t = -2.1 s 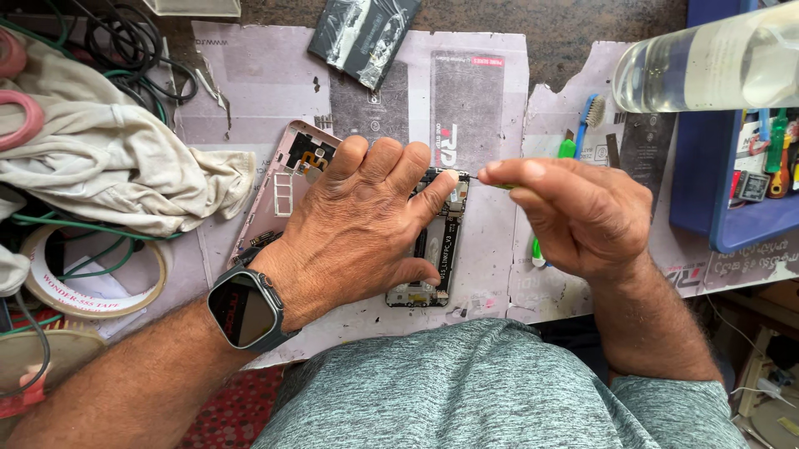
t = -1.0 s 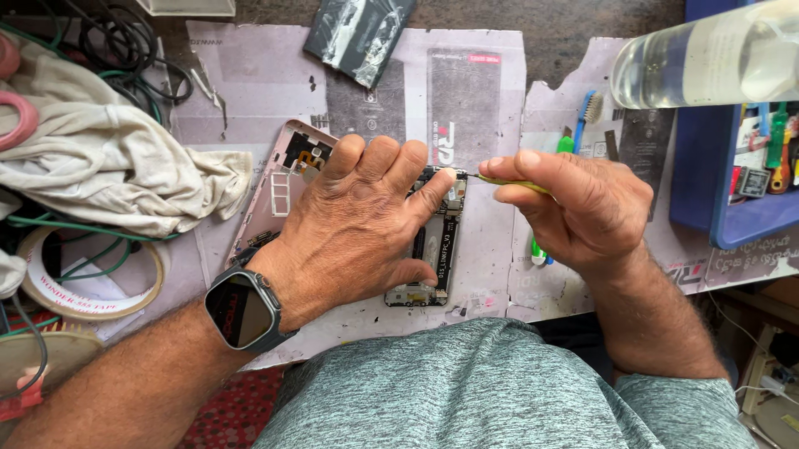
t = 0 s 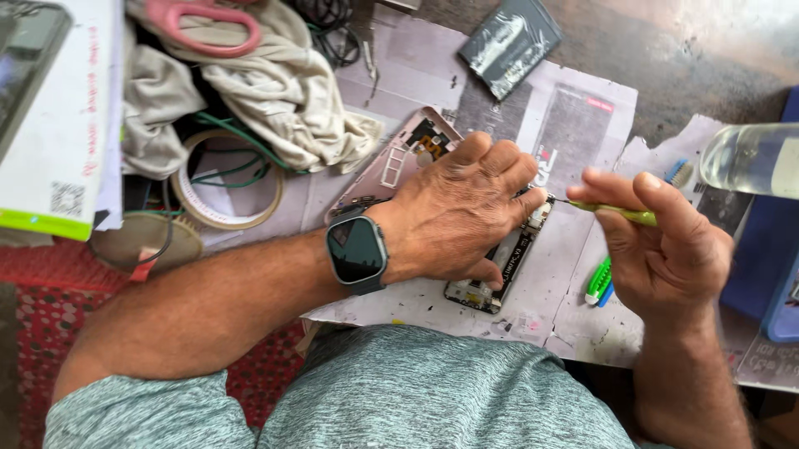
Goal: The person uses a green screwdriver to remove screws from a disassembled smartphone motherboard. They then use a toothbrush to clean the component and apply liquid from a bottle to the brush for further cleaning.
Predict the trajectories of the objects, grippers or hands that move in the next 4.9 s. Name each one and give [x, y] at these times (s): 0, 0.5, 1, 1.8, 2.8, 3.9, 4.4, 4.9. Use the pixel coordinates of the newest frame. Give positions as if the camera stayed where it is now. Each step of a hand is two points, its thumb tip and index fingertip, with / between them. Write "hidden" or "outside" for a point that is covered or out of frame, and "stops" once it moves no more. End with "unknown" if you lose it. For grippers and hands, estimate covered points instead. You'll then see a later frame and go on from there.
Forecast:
green precision screwdriver: [608, 211] [610, 213] [616, 199] [620, 202] [666, 191] [502, 211] [484, 213] [621, 209]
right hand: [601, 216]/[639, 179] [594, 211]/[643, 181] [606, 208]/[648, 163] [607, 207]/[660, 163] [650, 190]/[712, 149] [497, 217]/[534, 175] [478, 221]/[507, 177] [603, 203]/[689, 164]

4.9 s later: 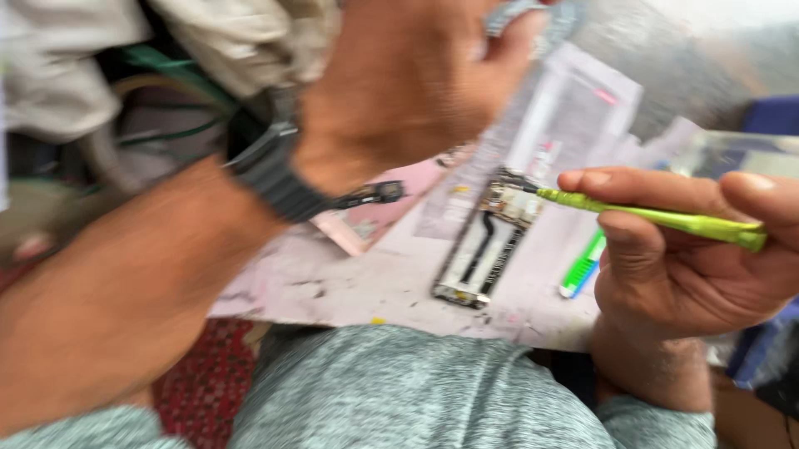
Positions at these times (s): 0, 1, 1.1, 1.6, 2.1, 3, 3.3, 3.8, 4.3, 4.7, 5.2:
green precision screwdriver: [643, 216] [543, 231] [521, 226] [458, 231] [443, 229] [682, 176] [677, 177] [687, 201] [682, 197] [679, 199] [702, 215]
right hand: [623, 208]/[726, 172] [529, 235]/[600, 200] [510, 233]/[576, 192] [445, 239]/[475, 201] [433, 238]/[452, 189] [712, 185]/[766, 134] [714, 188]/[762, 139] [683, 221]/[781, 179] [676, 214]/[776, 167] [665, 212]/[764, 168] [682, 225]/[780, 188]

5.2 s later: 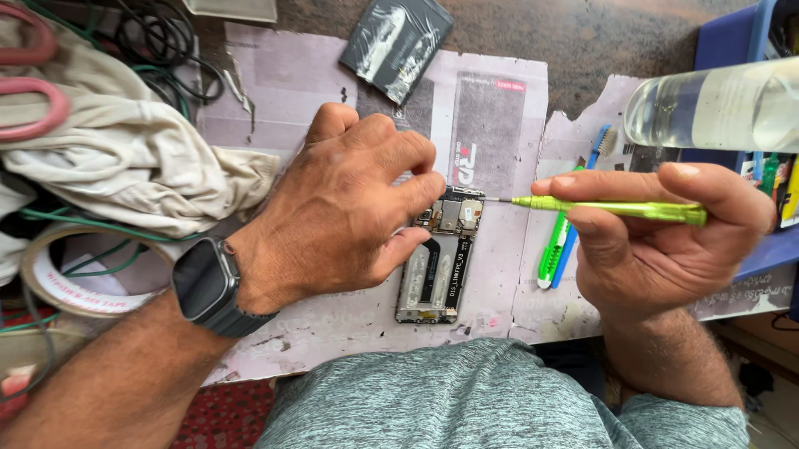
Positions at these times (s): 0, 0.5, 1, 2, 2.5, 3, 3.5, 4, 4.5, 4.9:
green precision screwdriver: [597, 207] [579, 201] [546, 209] [524, 208] [495, 215] [493, 212] [485, 215] [480, 220] [491, 215] [494, 214]
left hand: [420, 242]/[437, 188] [419, 246]/[429, 193] [415, 212]/[431, 194] [412, 205]/[417, 205] [411, 203]/[418, 204] [407, 207]/[412, 207] [409, 208]/[417, 206] [404, 208]/[411, 209] [406, 208]/[418, 205] [407, 206]/[415, 202]
right hand: [584, 220]/[662, 166] [565, 210]/[637, 166] [529, 217]/[590, 171] [507, 218]/[564, 174] [490, 227]/[520, 191] [498, 224]/[501, 187] [505, 224]/[503, 207] [478, 233]/[501, 203] [505, 225]/[509, 191] [502, 221]/[505, 196]

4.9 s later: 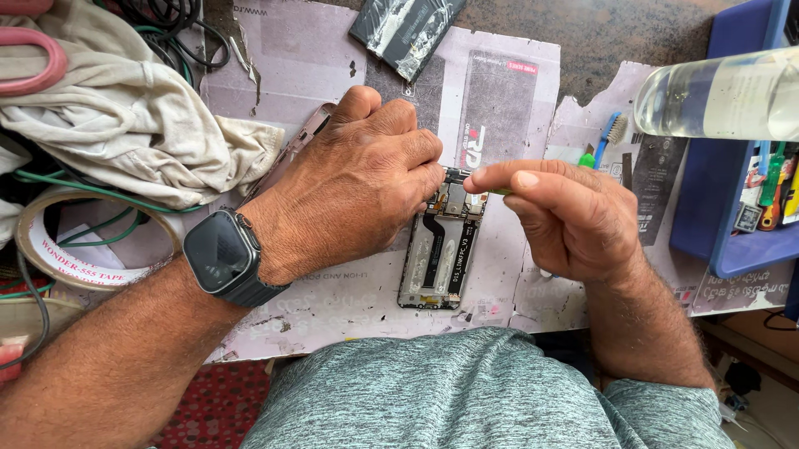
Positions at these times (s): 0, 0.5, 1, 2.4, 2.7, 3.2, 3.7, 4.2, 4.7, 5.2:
green precision screwdriver: [502, 191] [485, 192] [525, 197] hidden [502, 189] hidden hidden hidden hidden hidden
left hand: [412, 187]/[421, 183] [414, 186]/[418, 184] [412, 186]/[417, 185] [415, 189]/[436, 169] [417, 205]/[435, 178] [418, 210]/[437, 179] [417, 209]/[437, 175] [421, 209]/[442, 172] [420, 207]/[443, 173] [416, 208]/[435, 175]
right hand: [509, 199]/[515, 170] [493, 207]/[512, 176] [497, 202]/[519, 161] [498, 193]/[507, 165] [494, 206]/[516, 167] [493, 207]/[508, 169] [492, 204]/[508, 163] [485, 205]/[497, 172] [489, 199]/[513, 166] [485, 199]/[499, 162]

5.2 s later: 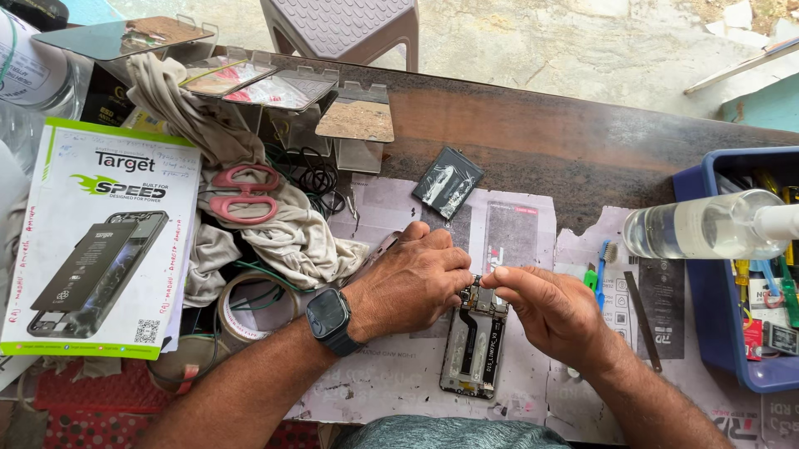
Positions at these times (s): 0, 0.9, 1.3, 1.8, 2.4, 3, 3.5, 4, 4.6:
green precision screwdriver: hidden hidden hidden [507, 272] [501, 270] [500, 271] [494, 271] [494, 256] [410, 294]
left hand: [456, 306]/[468, 283] [457, 305]/[467, 283] [451, 292]/[462, 279] [455, 283]/[456, 276] [452, 280]/[457, 274] [451, 278]/[457, 274] [455, 279]/[455, 277] [433, 205]/[433, 192] [418, 182]/[404, 194]
right hand: [499, 295]/[500, 268] [495, 295]/[497, 272] [501, 287]/[501, 261] [496, 278]/[500, 253] [497, 278]/[503, 248] [495, 277]/[503, 249] [493, 280]/[502, 254] [497, 257]/[505, 219] [415, 298]/[409, 268]

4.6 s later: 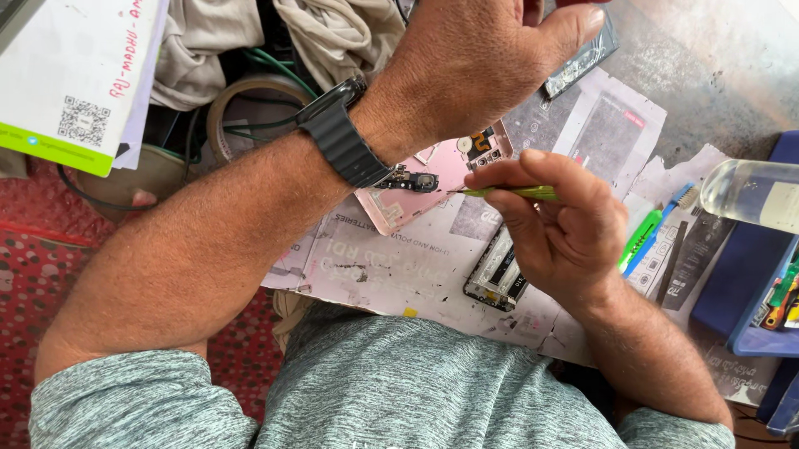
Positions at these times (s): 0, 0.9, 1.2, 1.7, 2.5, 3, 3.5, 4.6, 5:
green precision screwdriver: [506, 192] [691, 220] [698, 217] [722, 230] [713, 227] [713, 224] [713, 221] [651, 200] [648, 198]
left hand: [598, 10]/[554, 26] [546, 202]/[548, 187] [552, 219]/[555, 192] [575, 212]/[558, 200] [585, 218]/[562, 203] [584, 217]/[564, 205] [576, 219]/[569, 196] [511, 205]/[520, 191] [508, 206]/[520, 192]
right hand: [500, 197]/[532, 156] [684, 233]/[770, 185] [682, 232]/[769, 181] [710, 245]/outside [700, 241]/outside [700, 238]/outside [700, 234]/outside [633, 207]/[709, 171] [629, 204]/[701, 170]

